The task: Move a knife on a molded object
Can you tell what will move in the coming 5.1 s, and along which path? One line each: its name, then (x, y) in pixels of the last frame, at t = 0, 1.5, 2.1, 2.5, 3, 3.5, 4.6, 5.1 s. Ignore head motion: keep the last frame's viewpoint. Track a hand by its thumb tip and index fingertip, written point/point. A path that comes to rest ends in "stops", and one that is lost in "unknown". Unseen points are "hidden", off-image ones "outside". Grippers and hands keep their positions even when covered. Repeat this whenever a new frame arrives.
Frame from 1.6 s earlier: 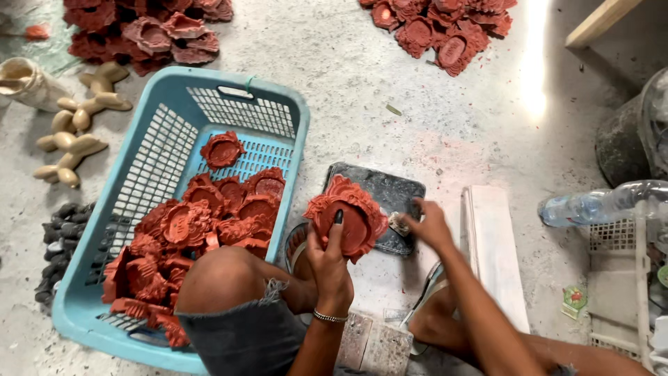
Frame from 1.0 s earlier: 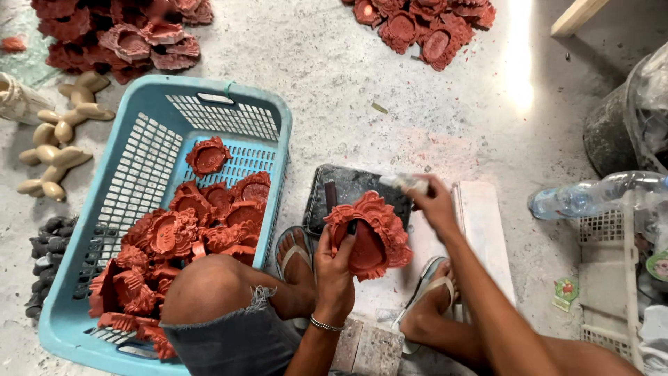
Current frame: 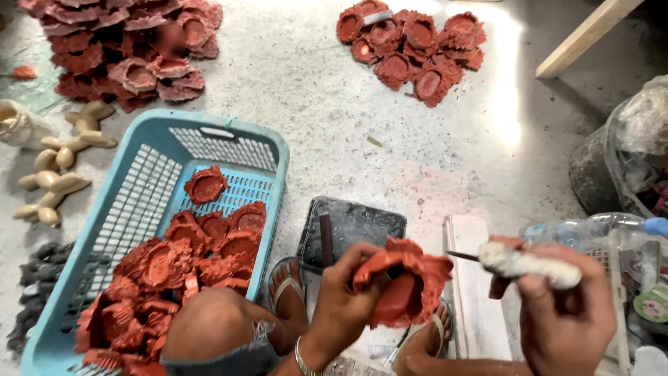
red ornate molded ashtray: (404, 283) (401, 299) (406, 322) (401, 312) (390, 301) (386, 283) (389, 294) (391, 290)
knife with thick white wrapped handle: (517, 264) (463, 275) (491, 286) (500, 287) (457, 305) (542, 284) (502, 293) (497, 289)
left hand: (386, 276)/(388, 267) (385, 294)/(375, 289) (393, 312)/(385, 301) (392, 308)/(385, 296) (383, 299)/(374, 287) (372, 280)/(362, 260) (377, 282)/(375, 253) (378, 284)/(369, 257)
right hand: (525, 274)/(533, 256) (457, 290)/(474, 269) (517, 300)/(512, 264) (525, 304)/(519, 269) (468, 323)/(473, 297) (560, 293)/(568, 271) (511, 301)/(528, 281) (506, 292)/(535, 291)

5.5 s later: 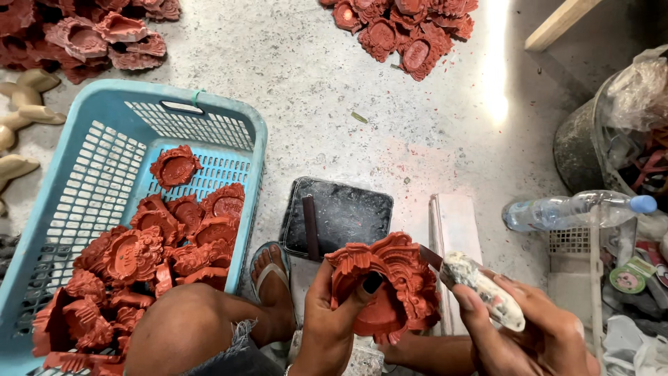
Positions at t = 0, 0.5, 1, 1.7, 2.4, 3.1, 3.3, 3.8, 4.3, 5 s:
red ornate molded ashtray: (384, 286) (384, 289) (381, 284) (371, 279) (371, 282) (372, 282) (372, 280) (369, 280) (353, 267) (341, 257)
knife with thick white wrapped handle: (475, 286) (462, 275) (487, 281) (524, 268) (479, 282) (476, 283) (472, 277) (503, 278) (491, 279) (452, 300)
left hand: (372, 281)/(362, 255) (375, 284)/(365, 257) (373, 281)/(361, 255) (356, 274)/(344, 242) (356, 274)/(345, 245) (358, 272)/(348, 244) (359, 266)/(350, 240) (356, 272)/(345, 242) (333, 265)/(323, 240) (317, 260)/(302, 235)
right hand: (461, 294)/(493, 278) (456, 284)/(477, 267) (481, 281)/(514, 284) (540, 276)/(552, 261) (490, 292)/(503, 274) (485, 293)/(497, 272) (481, 284)/(494, 266) (507, 290)/(524, 265) (504, 291)/(517, 274) (444, 305)/(462, 283)

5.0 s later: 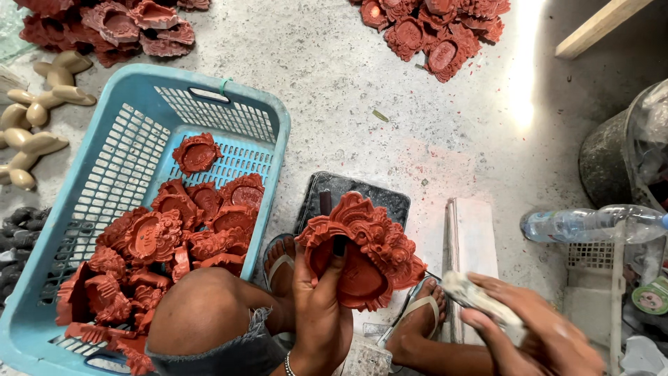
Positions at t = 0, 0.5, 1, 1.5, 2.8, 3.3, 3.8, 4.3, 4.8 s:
knife with thick white wrapped handle: (475, 300) (487, 301) (464, 288) (458, 290) (495, 293) (484, 318) (473, 304) (482, 310) (496, 317)
right hand: (466, 304)/(486, 283) (467, 313)/(490, 294) (450, 303)/(474, 284) (451, 310)/(473, 289) (506, 312)/(517, 279) (482, 336)/(507, 300) (485, 329)/(499, 287) (486, 327)/(496, 286) (506, 335)/(516, 291)

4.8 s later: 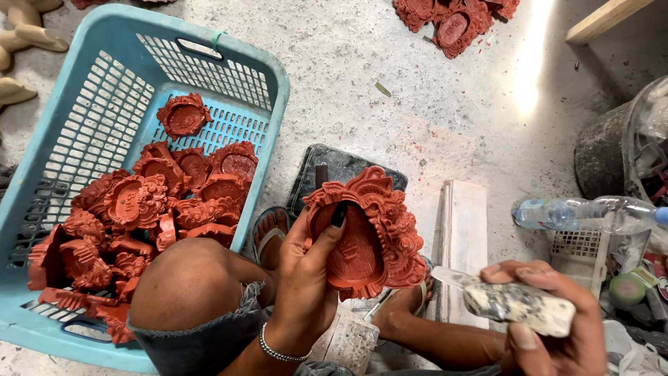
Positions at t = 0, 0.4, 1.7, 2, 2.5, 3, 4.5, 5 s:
red ornate molded ashtray: (365, 232) (366, 233) (371, 233) (373, 234) (368, 226) (365, 218) (402, 254) (385, 236)
knife with thick white wrapped handle: (506, 303) (491, 291) (526, 292) (481, 294) (498, 280) (470, 294) (512, 262) (504, 281)
left hand: (342, 224)/(339, 198) (343, 224)/(339, 198) (346, 226)/(340, 196) (351, 227)/(345, 194) (344, 221)/(332, 190) (344, 224)/(335, 197) (375, 249)/(370, 200) (354, 235)/(355, 190)
right hand: (516, 322)/(529, 278) (506, 316)/(516, 271) (549, 306)/(562, 287) (485, 305)/(502, 280) (504, 293)/(523, 269) (499, 278)/(485, 264) (522, 262)/(516, 223) (511, 284)/(495, 250)

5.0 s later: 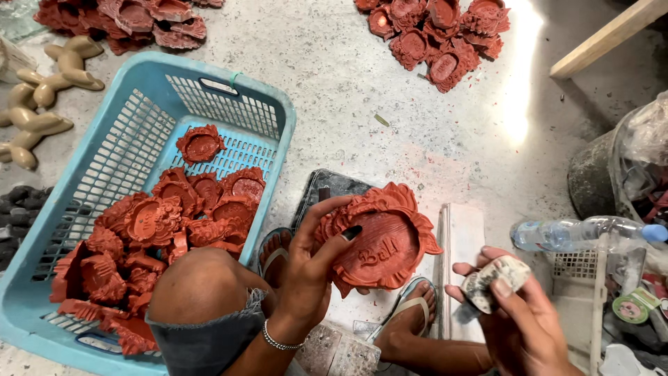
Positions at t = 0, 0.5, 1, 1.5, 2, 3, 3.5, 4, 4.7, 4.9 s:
knife with thick white wrapped handle: (491, 286) (479, 290) (503, 286) (495, 291) (458, 281) (484, 293) (477, 296) (489, 290) (497, 290) (462, 283)
right hand: (497, 288)/(482, 258) (501, 292)/(485, 248) (496, 294)/(518, 244) (485, 314)/(516, 268) (455, 302)/(479, 261) (476, 310)/(500, 270) (467, 324)/(489, 277) (486, 310)/(516, 270) (489, 304)/(517, 268) (449, 299)/(472, 263)

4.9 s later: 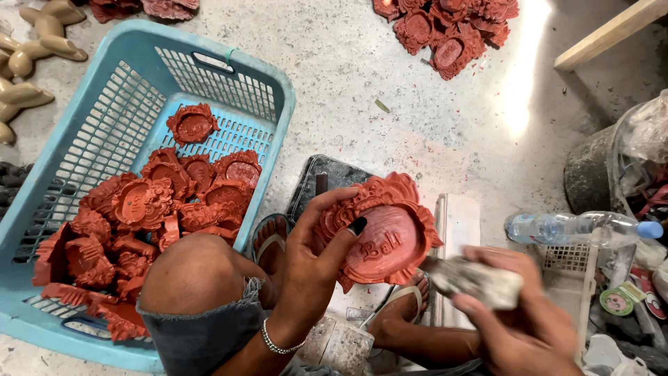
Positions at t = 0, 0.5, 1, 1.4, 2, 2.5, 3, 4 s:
red ornate molded ashtray: (379, 230) (376, 229) (367, 209) (360, 211) (360, 208) (367, 213) (369, 221) (347, 206)
knife with thick white wrapped handle: (470, 279) (488, 278) (458, 286) (441, 276) (415, 264) (481, 273) (475, 289) (423, 268)
left hand: (353, 231)/(353, 193) (350, 230)/(352, 193) (355, 216)/(338, 185) (351, 217)/(332, 187) (349, 216)/(329, 188) (345, 214)/(332, 184) (353, 220)/(345, 185) (344, 213)/(319, 199)
right hand: (454, 295)/(480, 260) (465, 295)/(495, 262) (451, 306)/(486, 270) (424, 280)/(454, 260) (412, 279)/(438, 258) (473, 285)/(513, 260) (463, 316)/(489, 279) (416, 285)/(441, 259)

